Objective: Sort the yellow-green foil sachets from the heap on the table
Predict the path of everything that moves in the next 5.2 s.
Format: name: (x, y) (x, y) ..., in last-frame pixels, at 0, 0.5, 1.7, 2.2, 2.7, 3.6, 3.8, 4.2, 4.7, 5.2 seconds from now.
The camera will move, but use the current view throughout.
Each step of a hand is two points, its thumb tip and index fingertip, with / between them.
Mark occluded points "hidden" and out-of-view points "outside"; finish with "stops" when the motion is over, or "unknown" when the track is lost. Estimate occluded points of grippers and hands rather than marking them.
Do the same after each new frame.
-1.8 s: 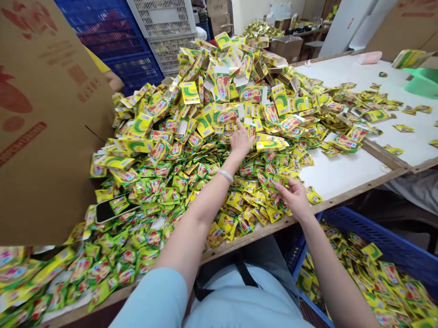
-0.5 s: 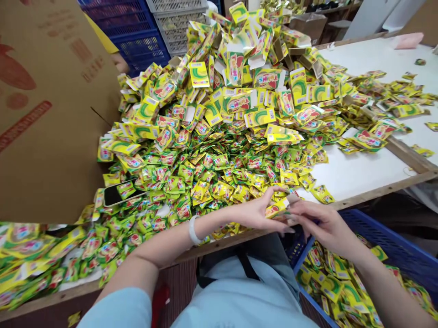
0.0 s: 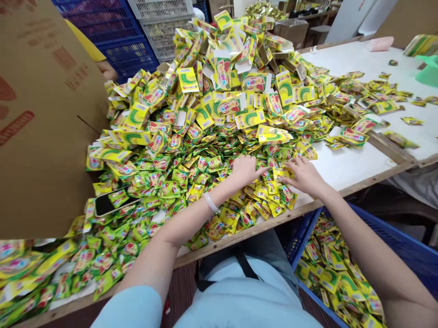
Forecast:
small yellow carton: (273, 135) (273, 135) (268, 174) (272, 190) (382, 125) (402, 137) stops
small yellow carton: hidden hidden (273, 134) (273, 134) (273, 134) (273, 134) (273, 134) (273, 134) (275, 134) (263, 176)
yellow-green foil sachets: (281, 173) (267, 164) (286, 169) hidden hidden hidden hidden hidden hidden hidden
yellow-green foil sachets: hidden hidden hidden hidden hidden (263, 153) (263, 151) (278, 152) (324, 156) (281, 164)
left hand: (264, 169)/(257, 169) (264, 163)/(259, 157) (291, 197)/(282, 167) (282, 209)/(284, 176) (263, 150)/(265, 142) (254, 144)/(257, 146) (251, 143)/(255, 145) (277, 146)/(276, 144) (271, 142)/(277, 125) (277, 191)/(273, 188)
right hand: (280, 177)/(285, 168) (278, 162)/(282, 169) (288, 172)/(288, 166) (288, 194)/(281, 197) (366, 131)/(375, 122) (273, 150)/(281, 149) (272, 147)/(279, 151) (284, 151)/(286, 149) (325, 155)/(326, 159) (283, 171)/(280, 166)

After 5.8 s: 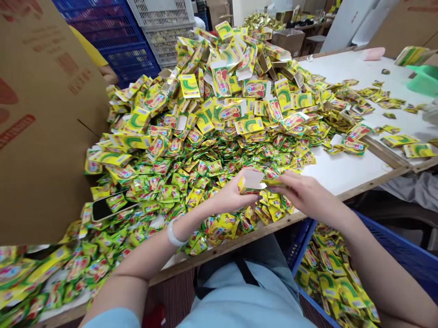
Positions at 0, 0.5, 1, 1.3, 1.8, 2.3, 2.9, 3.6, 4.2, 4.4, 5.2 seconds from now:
small yellow carton: (250, 183) (244, 221) (230, 266) (216, 266) (236, 224) (346, 132) hidden hidden hidden hidden hidden
yellow-green foil sachets: hidden hidden hidden hidden hidden hidden hidden hidden (229, 167) (221, 164) (242, 157)
left hand: (263, 201)/(260, 180) (255, 251)/(257, 234) (234, 318)/(241, 268) (222, 303)/(205, 242) (230, 245)/(204, 195) (241, 230)/(237, 199) (208, 168)/(211, 160) (210, 174)/(209, 164) (217, 168)/(214, 162) (220, 171)/(218, 161) (185, 93)/(188, 92)
right hand: (279, 189)/(275, 192) (256, 231)/(241, 226) (239, 321)/(221, 317) (221, 327)/(206, 307) (234, 226)/(230, 229) (265, 214)/(273, 184) (252, 173)/(254, 153) (246, 195)/(244, 197) (232, 161)/(238, 165) (225, 165)/(229, 166) (241, 159)/(242, 159)

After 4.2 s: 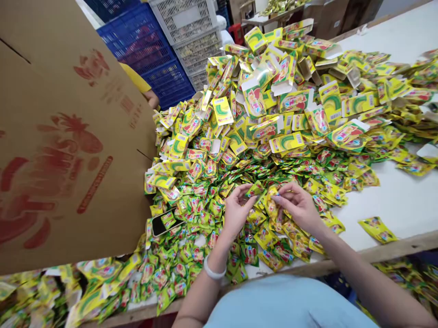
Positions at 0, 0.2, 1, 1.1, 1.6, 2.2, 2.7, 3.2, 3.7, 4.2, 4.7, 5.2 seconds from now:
small yellow carton: (222, 111) (222, 111) (219, 111) (242, 152) (247, 209) (254, 218) (267, 224) hidden hidden hidden hidden hidden
small yellow carton: hidden hidden hidden hidden hidden hidden hidden hidden hidden (206, 150) (207, 149) (236, 180)
yellow-green foil sachets: (271, 198) (262, 195) (286, 186) (287, 193) (275, 187) (263, 213) hidden hidden hidden hidden hidden hidden
yellow-green foil sachets: hidden hidden hidden hidden hidden hidden hidden hidden (292, 176) (265, 195) (284, 186) (279, 176)
left hand: (257, 197)/(252, 187) (263, 206)/(258, 190) (220, 120)/(223, 117) (236, 153)/(240, 152) (250, 207)/(256, 204) (269, 229)/(252, 191) (282, 246)/(260, 196) (241, 209)/(240, 198) (276, 215)/(275, 201) (259, 201)/(263, 213) (212, 155)/(214, 142) (247, 189)/(243, 170)
right hand: (276, 195)/(282, 197) (267, 197)/(270, 196) (285, 190)/(284, 186) (283, 197)/(280, 191) (268, 197)/(270, 194) (266, 215)/(257, 213) (272, 235)/(268, 242) (310, 169)/(313, 161) (292, 182)/(298, 181) (268, 199)/(277, 194) (284, 188)/(289, 193) (277, 183)/(277, 176)

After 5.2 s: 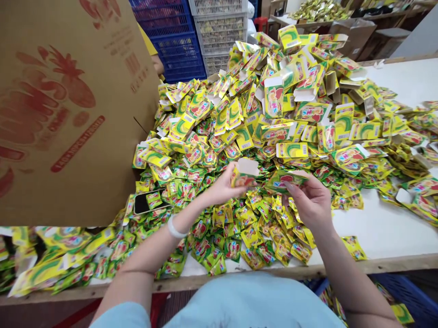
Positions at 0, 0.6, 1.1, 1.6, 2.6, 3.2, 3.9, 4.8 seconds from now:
small yellow carton: (244, 174) (253, 206) (279, 240) (420, 186) hidden hidden hidden hidden
small yellow carton: (235, 113) (235, 113) (235, 113) (235, 113) (235, 113) (232, 111) (245, 199) (261, 222)
yellow-green foil sachets: (287, 180) (266, 202) hidden hidden hidden hidden hidden hidden
yellow-green foil sachets: hidden hidden hidden hidden (263, 203) (279, 194) (288, 194) hidden
left hand: (250, 186)/(248, 166) (263, 223)/(260, 190) (285, 265)/(278, 217) (258, 199)/(250, 197) (259, 208)/(260, 207) (236, 123)/(232, 115) (258, 203)/(260, 197) (271, 245)/(269, 201)
right hand: (285, 186)/(284, 179) (268, 207)/(262, 205) (302, 237)/(297, 242) (263, 215)/(264, 210) (264, 212)/(264, 196) (277, 204)/(275, 199) (281, 200)/(279, 195) (274, 221)/(265, 229)

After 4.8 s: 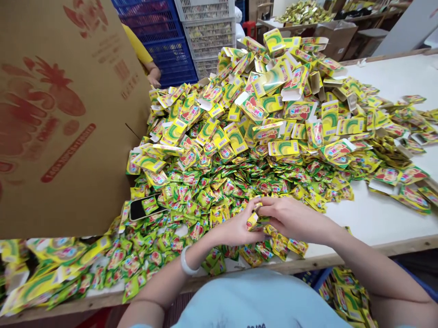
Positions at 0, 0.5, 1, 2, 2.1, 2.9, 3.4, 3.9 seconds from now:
small yellow carton: (207, 130) (207, 130) (207, 130) (207, 130) (207, 130) (207, 127) (248, 185) (254, 200)
yellow-green foil sachets: hidden hidden hidden (263, 190) (263, 191) (274, 193) (274, 195) (277, 199)
left hand: (267, 241)/(264, 198) (274, 246)/(274, 213) (244, 195)/(248, 191) (257, 185)/(257, 189) (258, 184)/(256, 189) (217, 134)/(207, 123) (252, 196)/(248, 171) (264, 225)/(270, 210)
right hand: (268, 217)/(260, 225) (264, 226)/(261, 234) unknown

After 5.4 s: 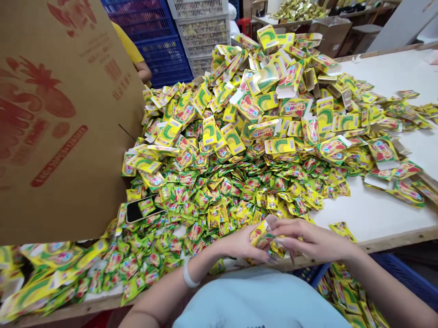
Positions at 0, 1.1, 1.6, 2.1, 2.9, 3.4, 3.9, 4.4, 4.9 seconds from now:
small yellow carton: (209, 130) (209, 130) (209, 130) (207, 156) (241, 203) (260, 213) hidden hidden hidden
yellow-green foil sachets: hidden (236, 194) (264, 191) (264, 185) hidden hidden hidden hidden hidden
yellow-green foil sachets: hidden hidden hidden hidden hidden hidden hidden (266, 200) (252, 204)
left hand: (276, 267)/(275, 241) (229, 191)/(230, 204) (224, 139)/(216, 137) (219, 158)/(221, 155) (258, 220)/(258, 193) (273, 238)/(269, 202) (233, 200)/(234, 192) (249, 203)/(250, 205) (257, 208)/(253, 207)

